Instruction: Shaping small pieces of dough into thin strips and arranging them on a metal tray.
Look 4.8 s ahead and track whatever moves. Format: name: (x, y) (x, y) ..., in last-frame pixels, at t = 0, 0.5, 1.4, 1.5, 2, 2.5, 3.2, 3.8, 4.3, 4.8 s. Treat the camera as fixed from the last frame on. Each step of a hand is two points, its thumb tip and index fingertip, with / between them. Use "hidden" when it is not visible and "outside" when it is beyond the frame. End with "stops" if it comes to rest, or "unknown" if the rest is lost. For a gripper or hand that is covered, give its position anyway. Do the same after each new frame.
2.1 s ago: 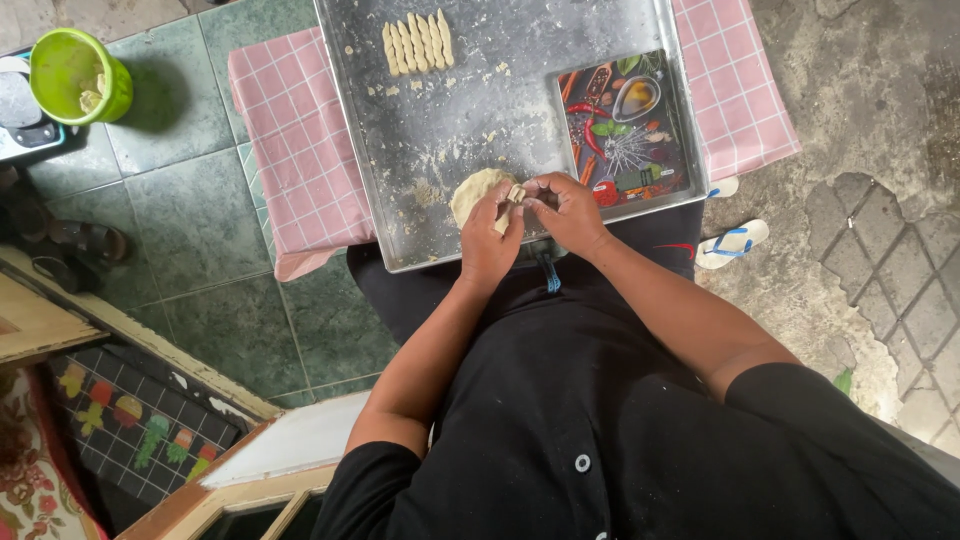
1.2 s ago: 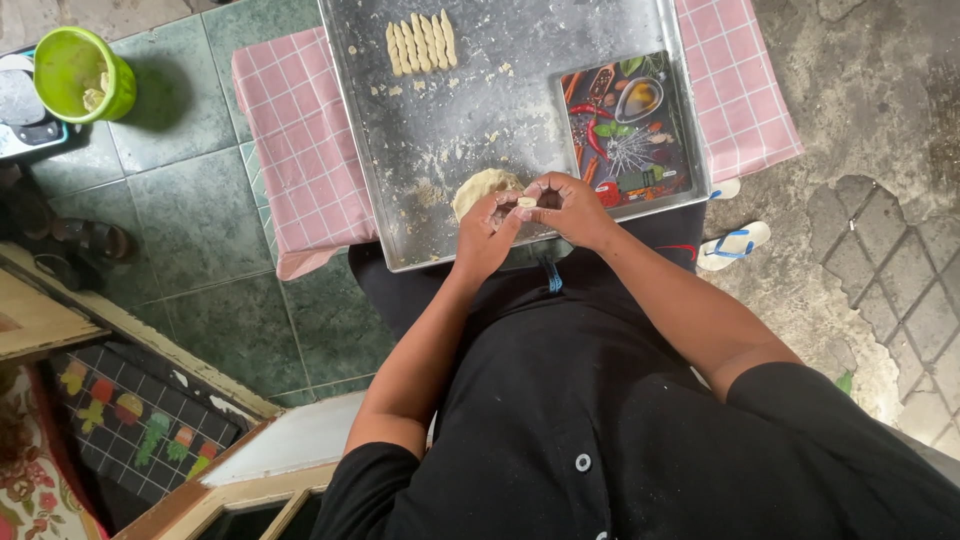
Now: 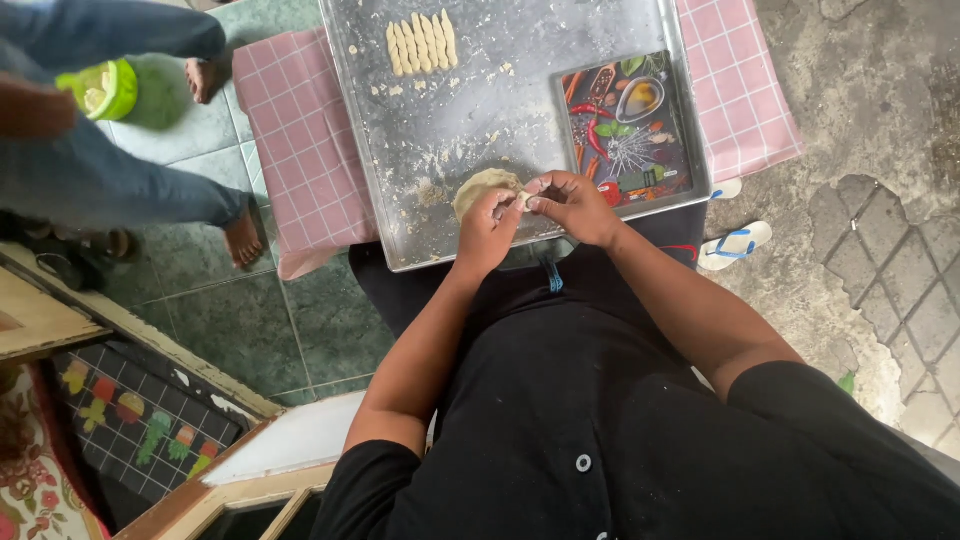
left hand: (522, 198)/(518, 195) (516, 197)/(513, 195) (520, 200)/(516, 215) (513, 198)/(513, 213) (511, 192)/(513, 215) (511, 193)/(515, 204) (516, 198)/(511, 189) (514, 196)/(516, 202) (514, 196)/(512, 193) (515, 198)/(510, 193)
right hand: (524, 206)/(524, 191) (526, 199)/(527, 188) (531, 198)/(524, 186) (527, 204)/(525, 185) (526, 207)/(527, 190) (531, 204)/(532, 179) (530, 201)/(529, 185) (528, 203)/(522, 185) (527, 205)/(526, 171) (527, 201)/(524, 182)

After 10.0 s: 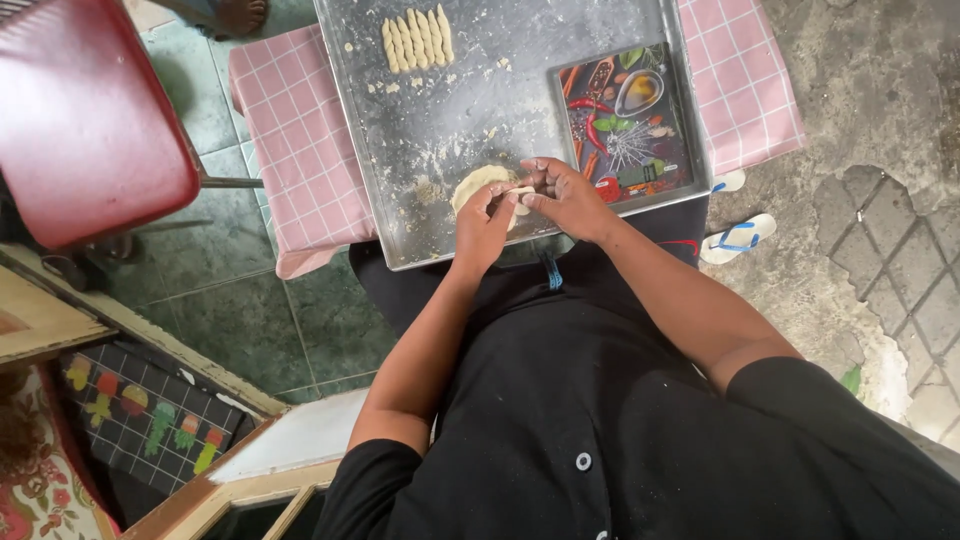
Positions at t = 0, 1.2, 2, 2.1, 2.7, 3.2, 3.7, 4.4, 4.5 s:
right hand: (525, 200)/(525, 163) (530, 196)/(529, 173) (532, 192)/(528, 169) (535, 189)/(531, 166) (528, 186)/(525, 185) (532, 201)/(532, 169) (527, 191)/(528, 189) stops

